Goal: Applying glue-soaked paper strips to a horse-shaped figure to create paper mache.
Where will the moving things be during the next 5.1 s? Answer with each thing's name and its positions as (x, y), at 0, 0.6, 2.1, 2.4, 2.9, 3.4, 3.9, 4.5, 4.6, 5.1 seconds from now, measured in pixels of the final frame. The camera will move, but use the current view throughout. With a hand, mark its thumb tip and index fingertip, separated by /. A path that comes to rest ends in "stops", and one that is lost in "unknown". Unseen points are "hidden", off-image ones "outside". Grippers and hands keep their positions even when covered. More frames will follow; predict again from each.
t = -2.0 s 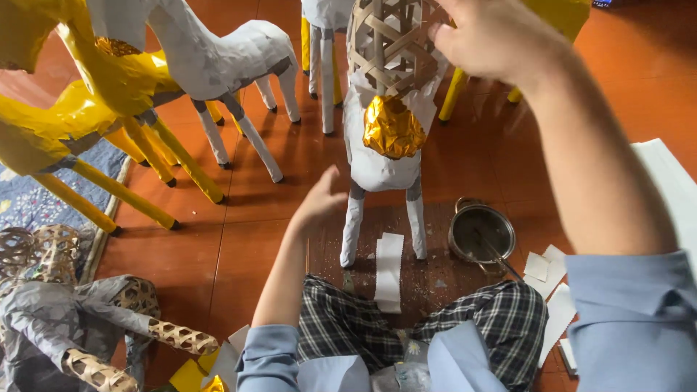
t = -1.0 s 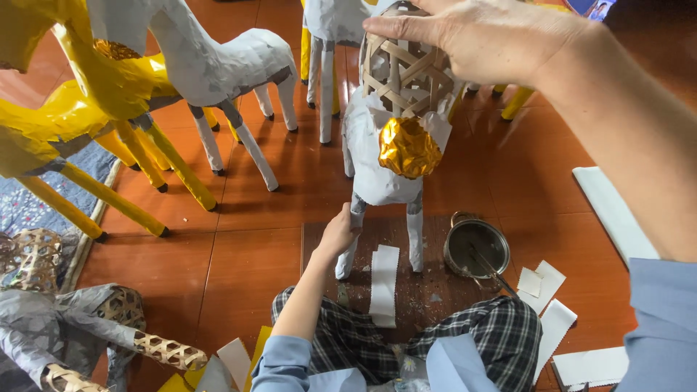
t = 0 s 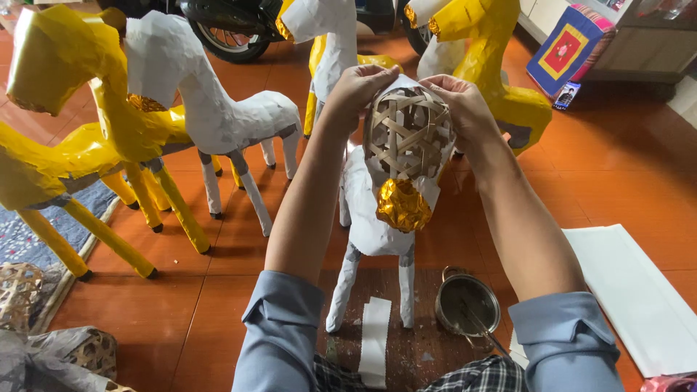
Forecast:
white paper strip: (403, 83) (402, 86) (393, 72) (397, 76) (380, 63) (451, 29) (531, 86) (546, 157) (563, 183) (557, 146)
left hand: (396, 65)/(399, 78) (390, 65)/(389, 85) (353, 114)/(359, 94) (345, 103)/(346, 88) (318, 29)/(323, 19) outside (574, 51)/(574, 47) (582, 127)/(584, 129) (587, 171)/(587, 171) (647, 73)/(610, 68)
right hand: (425, 80)/(415, 85) (426, 84)/(420, 88) (428, 115)/(421, 106) (434, 123)/(425, 113) (456, 105)/(449, 91) (446, 52)/(479, 11) (466, 103)/(469, 98) (459, 164)/(453, 142) (447, 176)/(438, 153) (561, 149)/(522, 129)

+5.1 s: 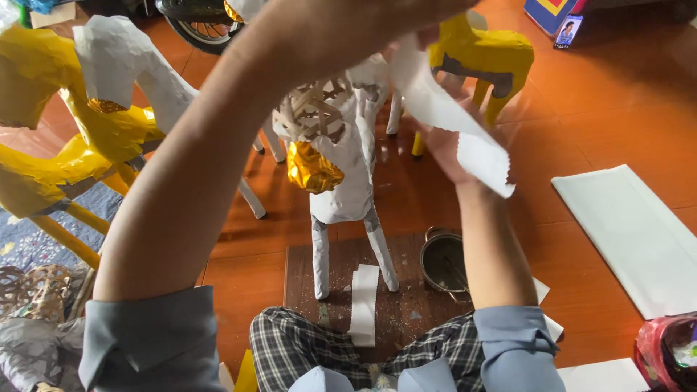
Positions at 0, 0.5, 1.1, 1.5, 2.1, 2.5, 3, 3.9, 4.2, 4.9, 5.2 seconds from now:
white paper strip: (446, 114) (357, 57) (327, 60) (337, 56) hidden hidden hidden hidden hidden hidden hidden
white paper strip: (364, 305) (364, 305) (364, 305) (364, 305) (364, 305) (364, 305) (364, 305) (372, 288) (372, 286) (372, 289) (367, 292)
thin glue stick: hidden (480, 294) (480, 294) (480, 294) (480, 294) (480, 294) (480, 294) (480, 294) (474, 270) (447, 288) (430, 287)
left hand: (480, 29)/(466, 26) outside (260, 87)/(269, 80) (286, 118)/(300, 107) (315, 114)/(322, 113) (286, 109)/(294, 106) (288, 122)/(308, 101) (370, 316)/(357, 306) (377, 312)/(355, 307) (370, 307)/(366, 313) (362, 311)/(365, 305)
right hand: (464, 115)/(431, 98) (429, 101)/(419, 51) (390, 47)/(388, 32) (384, 78)/(382, 80) (367, 89)/(365, 91) (386, 95)/(371, 85) (397, 128)/(366, 120) (409, 290)/(411, 285) (473, 282)/(470, 271) (443, 298)/(446, 298) (428, 298)/(420, 292)

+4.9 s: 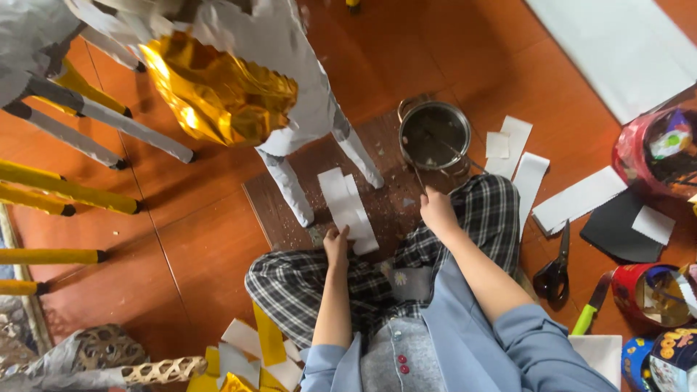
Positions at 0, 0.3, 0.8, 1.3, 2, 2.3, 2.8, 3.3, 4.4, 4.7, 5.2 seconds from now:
thin glue stick: (418, 177) (401, 182) (410, 170) (359, 202) (358, 201) (350, 192) (370, 253) (381, 230) (347, 219) (454, 175) (472, 181)
left hand: (347, 224)/(346, 230) (342, 231)/(342, 224) (353, 238)/(343, 224) (351, 233)/(348, 221) (352, 234)/(350, 225) (354, 236)/(354, 225) (349, 225)/(355, 222) (346, 228)/(352, 220) (344, 227)/(354, 220) (344, 219)/(350, 214) (340, 216)/(349, 212)
right hand: (420, 193)/(423, 191) (406, 198)/(395, 194) (417, 178)/(402, 181) (379, 213)/(368, 202) (382, 217)/(371, 204) (367, 204)/(368, 206) (402, 268)/(392, 257) (408, 244)/(402, 233) (382, 230)/(376, 219) (466, 182)/(468, 172) (371, 228)/(360, 224)

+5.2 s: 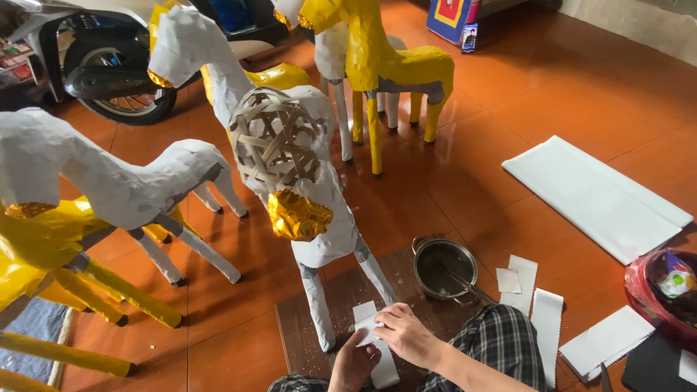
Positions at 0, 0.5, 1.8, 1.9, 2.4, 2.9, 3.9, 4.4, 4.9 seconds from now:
white paper strip: (369, 324) (356, 331) (259, 96) (260, 102) (261, 94) (261, 90) (262, 80) (263, 93) hidden
white paper strip: (384, 370) (384, 370) (384, 370) (384, 370) (384, 370) (384, 370) (384, 370) (384, 370) (362, 330)
left hand: (358, 331)/(366, 328) (366, 339)/(347, 307) (161, 128)/(180, 104) (172, 136)/(192, 121) (224, 166)/(241, 154) (225, 159)/(239, 148) (229, 160)/(230, 134) (233, 182)/(257, 153) (342, 350)/(341, 346)
right hand: (382, 335)/(371, 330) (367, 323)/(366, 325) (339, 62)/(323, 49) (335, 68)/(325, 68) (329, 102)/(317, 105) (320, 114)/(309, 115) (345, 128)/(329, 108) (335, 164)/(325, 125) (369, 373)/(361, 355)

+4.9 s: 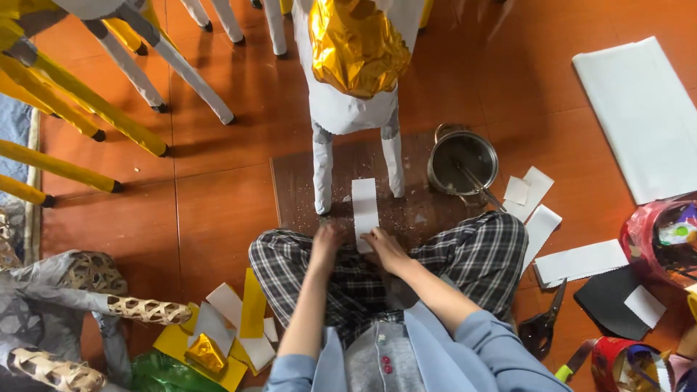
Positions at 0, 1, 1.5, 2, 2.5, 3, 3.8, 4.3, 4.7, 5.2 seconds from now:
white paper strip: (366, 215) (363, 213) (365, 215) (366, 213) (361, 211) (352, 213) (349, 205) (351, 208) (348, 209) (349, 215)
thin glue stick: (479, 187) (479, 187) (465, 174) (440, 195) (432, 199) (372, 212) (379, 249) (385, 261) (374, 213) (344, 198)
left hand: (341, 227)/(340, 223) (363, 230)/(366, 227) (361, 232)/(361, 230) (358, 228)/(353, 225) (347, 223)/(345, 220) (345, 224)/(350, 228) (348, 226)/(356, 223) (348, 224)/(355, 220) (348, 229)/(356, 225) (349, 235)/(357, 231)
right hand: (364, 252)/(359, 236) (371, 257)/(375, 256) (472, 193)/(473, 180) (437, 212)/(441, 209) (436, 200)/(421, 206) (392, 235)/(388, 224) (404, 258)/(397, 250) (407, 278)/(405, 281) (398, 239)/(391, 223) (366, 216)/(357, 206)

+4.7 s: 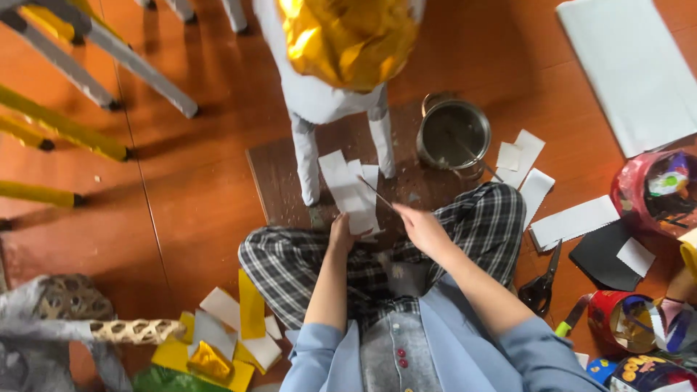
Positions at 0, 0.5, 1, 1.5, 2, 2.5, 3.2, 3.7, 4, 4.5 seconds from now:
white paper strip: (345, 192) (347, 197) (345, 198) (346, 200) (347, 195) (354, 191) (368, 194) (373, 185) (396, 185) outside
thin glue stick: (379, 196) (343, 182) (339, 182) (356, 179) (363, 177) (479, 181) (523, 198) stops
left hand: (347, 212)/(353, 206) (348, 217)/(355, 213) (347, 217)/(354, 212) (348, 218)/(354, 213) (350, 214)/(356, 210) (350, 205)/(359, 199) (345, 193)/(356, 195) (339, 206)/(340, 194) (282, 208)/(281, 187) unknown
right hand: (404, 220)/(395, 204) (366, 198)/(355, 188) (357, 196)/(361, 206) (372, 189)/(382, 189) (373, 186)/(375, 199) (481, 207)/(482, 195) (379, 214)/(380, 210) (439, 164)/(437, 169) (548, 121)/(541, 112) unknown

